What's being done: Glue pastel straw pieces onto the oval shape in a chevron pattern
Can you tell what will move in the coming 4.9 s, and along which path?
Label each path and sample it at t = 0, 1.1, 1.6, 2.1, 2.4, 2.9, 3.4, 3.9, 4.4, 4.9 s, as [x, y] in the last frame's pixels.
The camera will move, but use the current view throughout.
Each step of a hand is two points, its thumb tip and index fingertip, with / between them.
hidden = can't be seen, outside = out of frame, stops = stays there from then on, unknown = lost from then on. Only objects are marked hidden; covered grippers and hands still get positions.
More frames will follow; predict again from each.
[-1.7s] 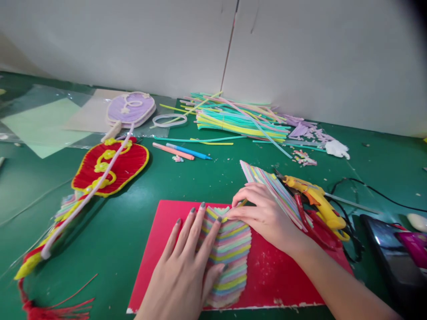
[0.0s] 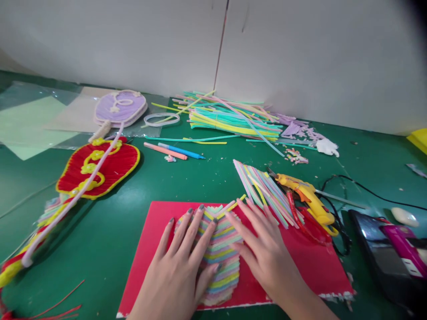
yellow hot glue gun: [306, 192] [306, 192] [306, 192] [306, 192] [306, 192] [306, 192] [306, 192] [304, 188] [360, 173] [281, 197]
left hand: [214, 260]/[217, 223] [212, 259]/[218, 225] [208, 256]/[214, 222] [210, 258]/[216, 223] [210, 258]/[217, 224] [214, 260]/[219, 224] [209, 257]/[219, 223] [201, 243]/[197, 211] [202, 243]/[196, 210] [180, 224]/[187, 208]
right hand: [236, 240]/[229, 214] [254, 170]/[252, 177] [235, 170]/[224, 158] [232, 241]/[221, 216] [228, 245]/[218, 218] [226, 245]/[218, 218] [290, 216]/[280, 199] [310, 195]/[307, 196] [334, 198]/[343, 184] [283, 217]/[286, 204]

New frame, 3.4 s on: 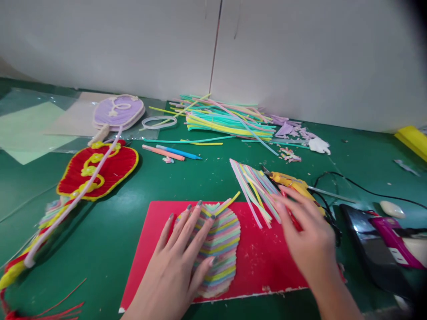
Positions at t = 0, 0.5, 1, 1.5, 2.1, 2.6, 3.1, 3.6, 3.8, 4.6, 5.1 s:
bent yellow pipe cleaner: [219, 211] [219, 211] [219, 211] [219, 211] [219, 211] [218, 213] [220, 211] [222, 217] [220, 223] [215, 229] [215, 229]
yellow hot glue gun: [300, 188] [298, 186] [344, 169] [274, 194] [275, 195] [272, 194] [273, 194] [277, 194] [277, 193] [244, 217] [239, 217]
left hand: [207, 253]/[216, 220] [199, 240]/[195, 209] [200, 240]/[194, 208] [179, 221]/[185, 207] [186, 216]/[185, 205] [205, 218]/[204, 207] [206, 212]/[211, 214] [205, 222]/[213, 223] [202, 229]/[213, 228] [197, 264]/[207, 235] [198, 265]/[207, 236]
right hand: [282, 210]/[273, 195] [302, 191]/[300, 193] [321, 192]/[329, 179] [275, 212]/[280, 200] [277, 212]/[279, 201] [274, 213]/[278, 201] [275, 212]/[279, 202] [279, 213]/[281, 202] [280, 211]/[281, 201] [245, 239]/[259, 219] [243, 239]/[254, 218]

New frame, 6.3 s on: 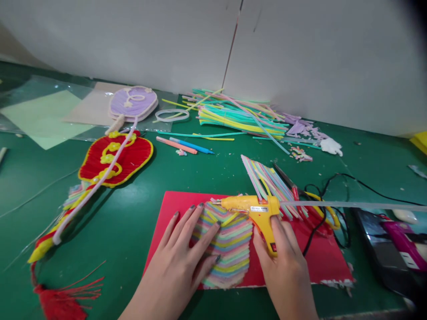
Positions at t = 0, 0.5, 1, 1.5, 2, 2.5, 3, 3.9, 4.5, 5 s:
bent yellow pipe cleaner: [228, 221] [228, 221] [228, 221] [228, 221] [228, 221] [228, 221] [228, 221] [231, 221] [229, 221] [229, 208]
yellow hot glue gun: [258, 210] [262, 212] [268, 217] [274, 220] [279, 218] [282, 215] [290, 212] [310, 173] stops
left hand: [211, 253]/[220, 226] [211, 252]/[221, 226] [211, 254]/[220, 226] [211, 253]/[220, 226] [211, 251]/[221, 226] [210, 251]/[221, 226] [210, 252]/[221, 226] [204, 206]/[206, 208] [208, 205]/[206, 212] [208, 195]/[210, 194]
right hand: [258, 235]/[268, 213] [263, 240]/[272, 220] [268, 247]/[273, 226] [275, 249]/[284, 223] [279, 246]/[290, 222] [282, 244]/[293, 220] [289, 236]/[298, 219] [284, 190]/[278, 191] [250, 204]/[250, 208] [254, 192]/[251, 197]

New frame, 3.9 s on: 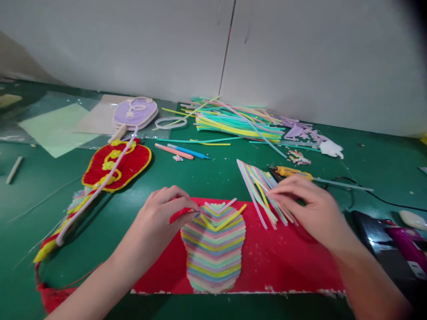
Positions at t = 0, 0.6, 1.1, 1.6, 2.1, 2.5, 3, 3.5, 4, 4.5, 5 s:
bent yellow pipe cleaner: [222, 226] [222, 226] [223, 213] stops
left hand: [196, 211]/[198, 213] [201, 209]/[200, 216] [201, 199]/[204, 198] [217, 257]/[225, 220] [218, 257]/[224, 220] [219, 257]/[223, 219] [218, 257]/[222, 218] [216, 255]/[222, 218] [216, 262]/[220, 222] [216, 258]/[219, 220] [216, 255]/[220, 219]
right hand: [275, 195]/[270, 196] [242, 209]/[243, 213] [247, 197]/[244, 202] [245, 197]/[242, 201] [244, 196]/[241, 200] [244, 195]/[242, 198] [231, 244]/[228, 212] stops

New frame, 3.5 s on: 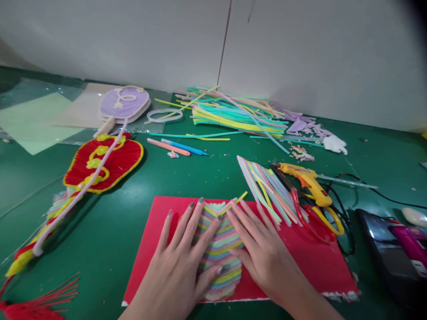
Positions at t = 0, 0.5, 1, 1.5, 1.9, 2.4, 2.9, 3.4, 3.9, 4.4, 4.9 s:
left hand: [216, 260]/[222, 221] [215, 268]/[220, 225] [216, 263]/[218, 222] [215, 260]/[219, 222] [215, 256]/[218, 218] [215, 258]/[219, 219] [214, 248]/[210, 210] [221, 256]/[221, 217] [220, 257]/[222, 217] [220, 254]/[220, 214] [221, 252]/[223, 216]
right hand: [233, 247]/[229, 214] [232, 246]/[228, 213] [232, 246]/[228, 213] [232, 246]/[228, 213] [236, 244]/[233, 211] [224, 251]/[221, 215] [225, 249]/[220, 214] [233, 240]/[233, 208] [228, 243]/[224, 212] stops

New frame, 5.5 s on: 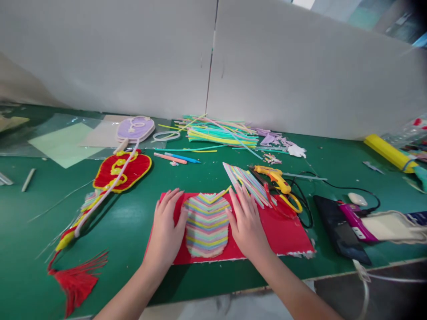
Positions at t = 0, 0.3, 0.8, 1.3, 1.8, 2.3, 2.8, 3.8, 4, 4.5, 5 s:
long light blue pipe cleaner: [242, 144] [242, 144] [242, 144] [242, 144] [236, 139] [254, 161] [250, 198] [234, 212] [227, 216] [228, 212] [228, 213]
left hand: [185, 206]/[185, 194] [194, 212]/[193, 195] [209, 226]/[213, 203] [206, 225]/[212, 202] [204, 224]/[208, 199] [202, 208]/[203, 189] [203, 213]/[202, 209] [193, 211]/[191, 194] [201, 227]/[207, 202] [203, 225]/[207, 201] [203, 226]/[203, 200]
right hand: [228, 211]/[230, 189] [220, 217]/[217, 196] [218, 218]/[212, 199] [234, 195]/[227, 181] [249, 153]/[250, 155] [221, 182]/[222, 188] [241, 198]/[238, 203] [224, 207]/[221, 211] [221, 211]/[217, 217] [224, 212]/[218, 208] [223, 211]/[217, 208]

